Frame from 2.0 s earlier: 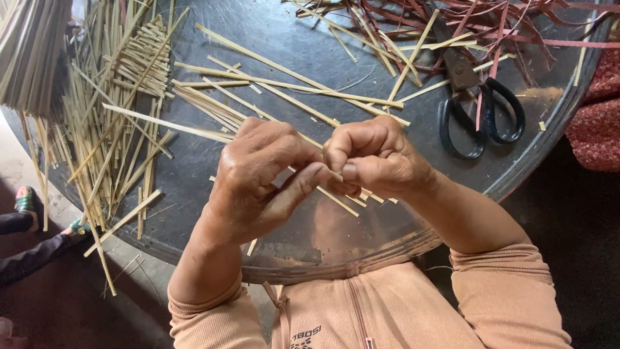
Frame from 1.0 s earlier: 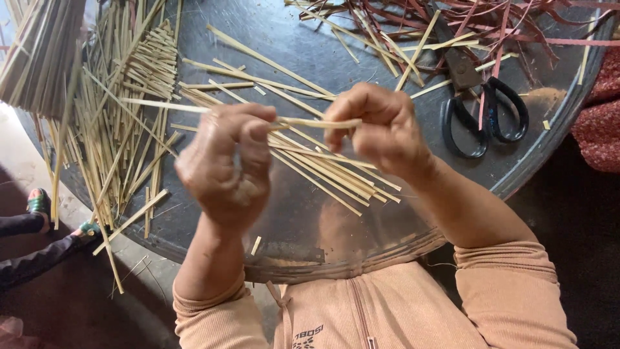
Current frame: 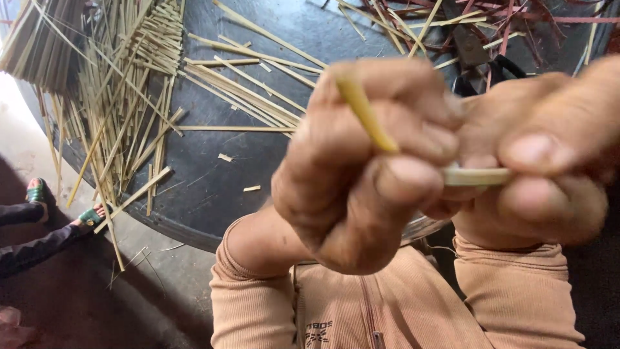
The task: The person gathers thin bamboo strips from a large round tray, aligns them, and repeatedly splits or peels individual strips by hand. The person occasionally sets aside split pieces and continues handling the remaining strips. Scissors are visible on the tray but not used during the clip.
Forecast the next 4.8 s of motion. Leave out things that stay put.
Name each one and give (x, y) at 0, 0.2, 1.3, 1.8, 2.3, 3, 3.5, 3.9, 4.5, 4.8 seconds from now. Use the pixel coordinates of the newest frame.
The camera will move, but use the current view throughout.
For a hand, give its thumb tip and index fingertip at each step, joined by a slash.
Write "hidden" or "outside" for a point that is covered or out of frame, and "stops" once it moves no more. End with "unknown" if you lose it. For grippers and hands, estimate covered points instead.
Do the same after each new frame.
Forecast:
thin bamboo strip: (426, 170) (357, 113) (294, 145) (315, 160) (391, 204) (416, 198) (422, 210) (371, 229) (442, 203) (425, 231)
thin curved bamboo peel: hidden hidden hidden (286, 133) (277, 123) (331, 115) (268, 98) (231, 118) (263, 106) (193, 143)
left hand: (412, 168)/(432, 147) (311, 89)/(343, 73) (257, 104)/(260, 101) (267, 119)/(279, 117) (244, 97)/(260, 104) (326, 183)/(342, 170) (292, 139)/(304, 139) (227, 118)/(237, 114) (262, 126)/(276, 119) (163, 116)/(174, 118)
right hand: (531, 192)/(541, 148) (384, 165)/(397, 126) (288, 159)/(284, 122) (309, 170)/(310, 165) (378, 211)/(380, 211) (352, 187)/(353, 175) (340, 200)/(344, 193) (335, 213)/(318, 213) (323, 202)/(315, 199) (342, 229)/(338, 224)

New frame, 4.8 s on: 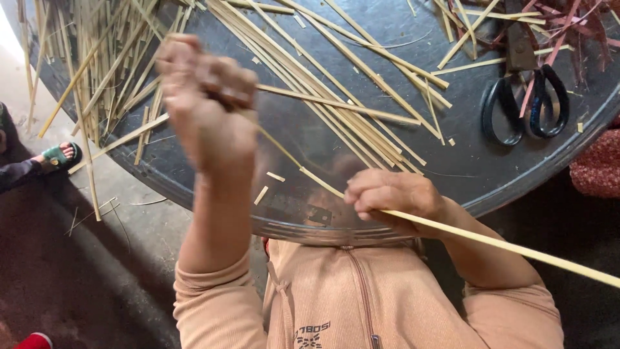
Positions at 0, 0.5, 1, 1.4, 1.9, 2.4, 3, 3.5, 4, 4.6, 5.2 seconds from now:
thin bamboo strip: (455, 231) (390, 105) (295, 93) (297, 81) (309, 78) hidden hidden hidden hidden hidden hidden
thin curved bamboo peel: (208, 89) (162, 86) (122, 83) stops
flat bamboo strip: (305, 97) (305, 97) (294, 109) (286, 117) (277, 126) (299, 104) (320, 102) (316, 106) (315, 103) (320, 90) (317, 80)
flat bamboo strip: hidden hidden hidden hidden (298, 98) (298, 98) (330, 92) (330, 92) (323, 97) (322, 92) (317, 84)
flat bamboo strip: hidden hidden hidden hidden hidden hidden hidden (332, 48) (338, 27) (333, 59) (325, 80)
bunch of long bamboo strips: (315, 87) (315, 87) (315, 87) (315, 87) (321, 78) (353, 48) (368, 27) (366, 33) (367, 13) (378, 17) (378, 17)
left hand: (183, 46)/(196, 51) (73, 25)/(78, 31) (265, 89)/(258, 91) (277, 69)/(248, 77) (244, 96)/(232, 66) (316, 116)/(305, 80) (320, 114)/(330, 97) (319, 106)/(332, 99) (319, 104)/(328, 95) (327, 94)/(322, 88) (322, 96)/(325, 86)
right hand: (362, 215)/(359, 208) (398, 156)/(396, 133) (381, 105)/(390, 113) (393, 114)/(398, 118) (357, 101)/(369, 105) (392, 77)/(404, 84) (401, 58)/(407, 66) (378, 80)/(379, 71) (387, 66)/(387, 62) (379, 93)/(372, 81) (359, 113)/(356, 104)

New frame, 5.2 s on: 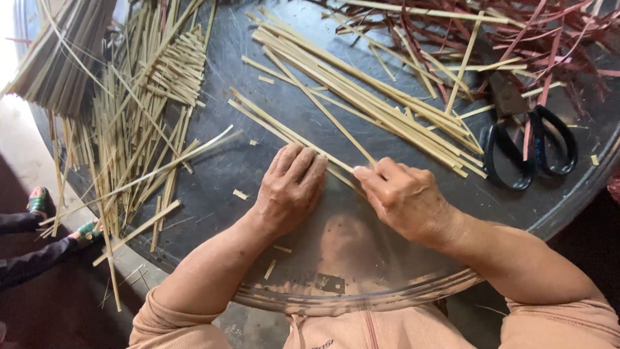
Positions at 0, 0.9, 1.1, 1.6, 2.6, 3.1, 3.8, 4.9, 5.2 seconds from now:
right hand: (363, 181)/(358, 173) (369, 177)/(366, 170) (361, 182)/(363, 175) (363, 183)/(361, 176) (364, 180)/(363, 172) (368, 172)/(361, 166) (363, 176)/(352, 169) (356, 176)/(349, 169) (372, 152)/(368, 137)

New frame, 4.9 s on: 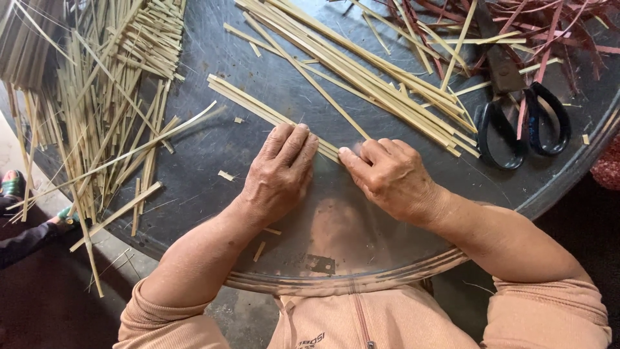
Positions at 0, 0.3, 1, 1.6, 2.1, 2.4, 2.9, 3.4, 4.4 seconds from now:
flat bamboo strip: (326, 96) (326, 97) (319, 119) (317, 128) (315, 134) (314, 135) (315, 138) (313, 139) (322, 140)
right hand: (348, 163)/(341, 155) (365, 138)/(361, 122) (372, 152)/(364, 146) (362, 166)/(359, 157) (360, 164)/(356, 157) (351, 164)/(353, 158) (352, 164)/(353, 161) (348, 168)/(345, 164) (395, 113)/(401, 117)

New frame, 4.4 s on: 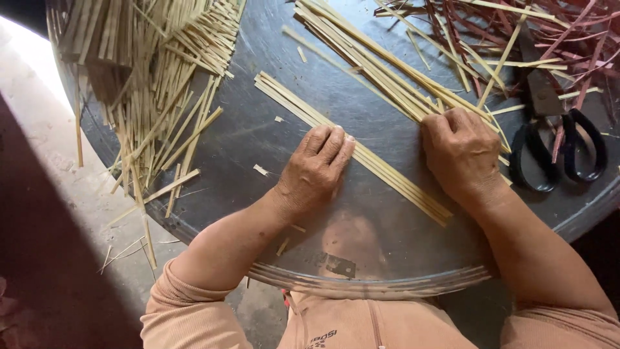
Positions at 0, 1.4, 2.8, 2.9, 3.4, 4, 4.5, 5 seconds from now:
flat bamboo strip: (349, 154) (354, 159) (352, 165) (355, 168) (361, 172) stops
flat bamboo strip: (351, 150) (356, 155) (354, 161) (357, 164) (363, 168) stops
flat bamboo strip: (353, 147) (358, 152) (357, 158) (360, 161) (365, 165) stops
flat bamboo strip: (356, 143) (361, 149) (360, 154) (363, 157) (368, 161) stops
flat bamboo strip: hidden (409, 83) (382, 118) (383, 119) (383, 124) (377, 133) (376, 141) (375, 143)
bunch of long bamboo strips: (397, 78) (403, 65) (408, 78) stops
left hand: (343, 159)/(353, 140) (345, 157)/(356, 142) (350, 173)/(358, 150) (355, 176)/(361, 154) (365, 180)/(369, 158) (361, 181)/(365, 158) (361, 175)/(368, 154) (363, 181)/(366, 155)
right hand: (428, 125)/(434, 130) (448, 115)/(447, 113) (423, 136)/(406, 130) (424, 137)/(406, 132) (403, 144)/(398, 134) (412, 156)/(392, 142) (405, 164)/(387, 150) (402, 163)/(387, 146)

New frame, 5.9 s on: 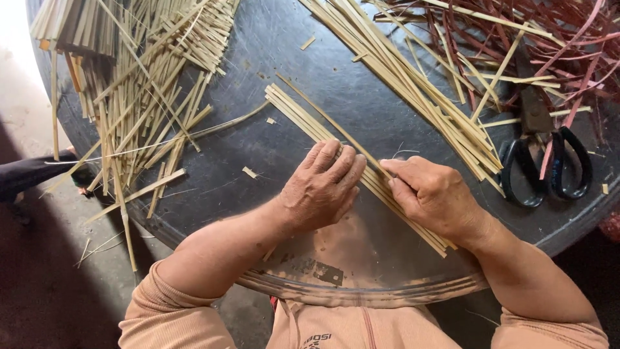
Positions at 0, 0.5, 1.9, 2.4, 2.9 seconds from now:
left hand: (357, 184)/(363, 159) (356, 184)/(364, 155) (360, 179)/(366, 151) (362, 180)/(367, 153) (361, 171)/(364, 152)
right hand: (387, 177)/(376, 165) (391, 179)/(381, 165) (395, 186)/(387, 175) (389, 195)/(387, 181) (387, 189)/(388, 180)

